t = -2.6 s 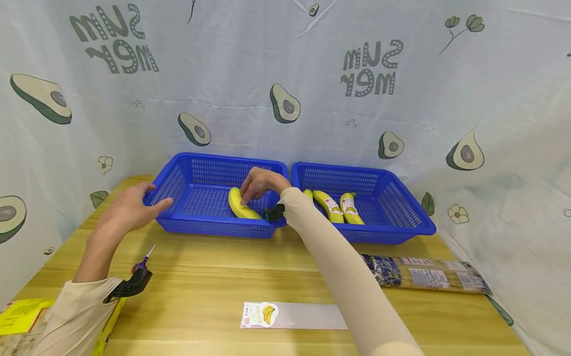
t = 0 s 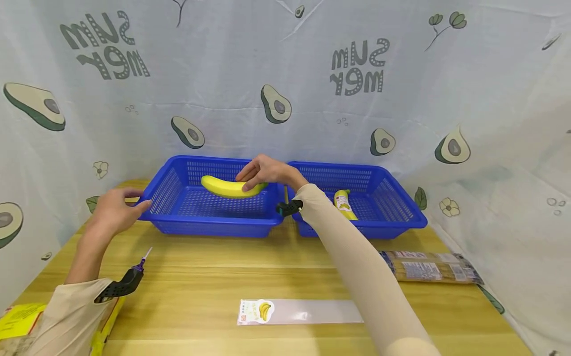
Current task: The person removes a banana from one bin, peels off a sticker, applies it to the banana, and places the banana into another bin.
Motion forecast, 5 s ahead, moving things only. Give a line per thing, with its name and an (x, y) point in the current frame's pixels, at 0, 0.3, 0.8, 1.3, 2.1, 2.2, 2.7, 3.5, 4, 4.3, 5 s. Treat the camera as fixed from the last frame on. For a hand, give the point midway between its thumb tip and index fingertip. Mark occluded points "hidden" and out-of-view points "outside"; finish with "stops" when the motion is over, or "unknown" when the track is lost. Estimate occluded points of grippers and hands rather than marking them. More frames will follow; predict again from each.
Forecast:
yellow banana: (231, 190) (234, 188) (244, 192) (270, 225) (286, 274) stops
left hand: (151, 198) (148, 202) (146, 205) (147, 204) (145, 204) (145, 204) (145, 205) (145, 202) (208, 225) (239, 263) (260, 324)
right hand: (249, 186) (254, 185) (267, 188) (295, 221) (308, 271) (308, 273) (309, 277) (309, 277) (310, 277) (311, 276) (312, 270)

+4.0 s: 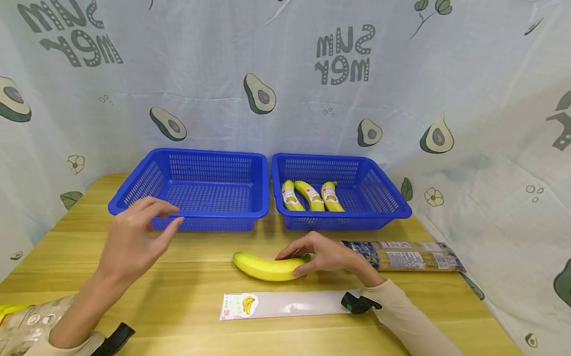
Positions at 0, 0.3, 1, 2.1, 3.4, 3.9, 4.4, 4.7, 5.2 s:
banana picture sticker: (239, 306) (239, 306) (239, 306) (250, 310) (276, 284) (275, 283) (274, 281) (276, 281) (280, 282)
white sticker backing strip: (292, 304) (292, 304) (292, 304) (302, 312) (317, 287) stops
left hand: (187, 219) (221, 257) (244, 317) (253, 311) (274, 276) (276, 279) (274, 273) stops
right hand: (295, 269) (295, 268) (296, 262) (286, 267) (281, 279) (283, 279) (285, 278) (287, 275) (292, 278)

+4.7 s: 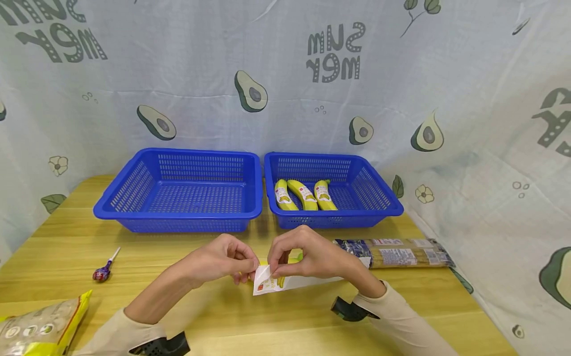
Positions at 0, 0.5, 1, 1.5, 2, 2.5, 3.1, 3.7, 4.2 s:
banana picture sticker: (270, 282) (275, 283) (274, 283) (274, 285) (281, 284) (280, 282) (279, 278) (269, 270) (269, 270)
white sticker backing strip: (312, 279) (311, 282) (312, 284) (310, 289) (312, 316) stops
left hand: (267, 273) (265, 275) (263, 283) (262, 292) (252, 307) (259, 282) (270, 275) (261, 267) (260, 267)
right hand: (282, 276) (286, 278) (288, 277) (289, 278) (286, 280) (286, 272) (284, 271) (284, 262) (284, 263)

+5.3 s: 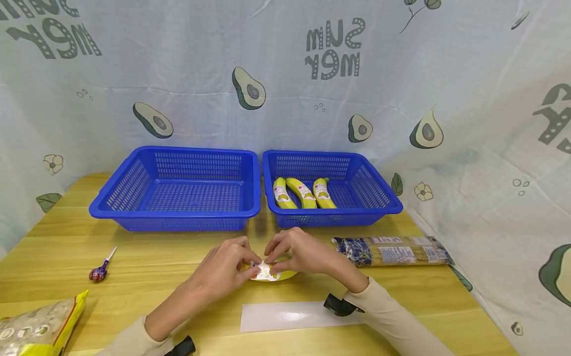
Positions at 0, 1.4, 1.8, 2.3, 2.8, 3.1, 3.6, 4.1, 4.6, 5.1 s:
yellow banana: (263, 270) (264, 271) (270, 276) (278, 276) (283, 260) (291, 243) (306, 212) (317, 197) (326, 186) (331, 175)
banana picture sticker: (266, 271) (267, 271) (270, 275) (273, 273) (282, 257) (291, 239) (304, 207) (315, 192) (324, 180) (328, 167)
left hand: (269, 271) (259, 272) (264, 269) (270, 262) (266, 245) (284, 236) (288, 219) (283, 209) stops
right hand: (276, 271) (280, 269) (277, 267) (280, 269) (291, 253) (301, 235) (318, 202) (328, 187) (337, 174) (342, 163)

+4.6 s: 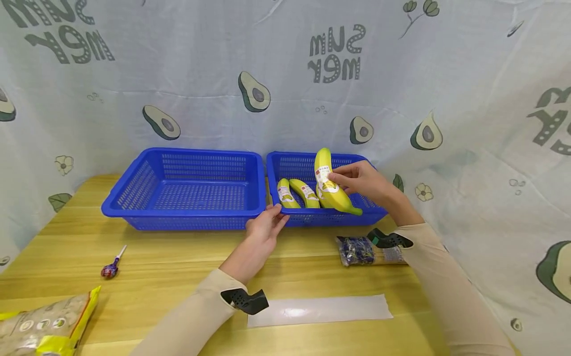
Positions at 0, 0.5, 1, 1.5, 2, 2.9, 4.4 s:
yellow banana: (329, 186) (334, 176) (334, 172) (337, 178) (339, 185) (340, 190) (341, 193)
banana picture sticker: (327, 180) (331, 168) (331, 164) (334, 170) (337, 178) (339, 186) (340, 190)
right hand: (340, 175) (345, 164) (344, 161) (347, 170) (352, 179) (354, 187) (356, 186)

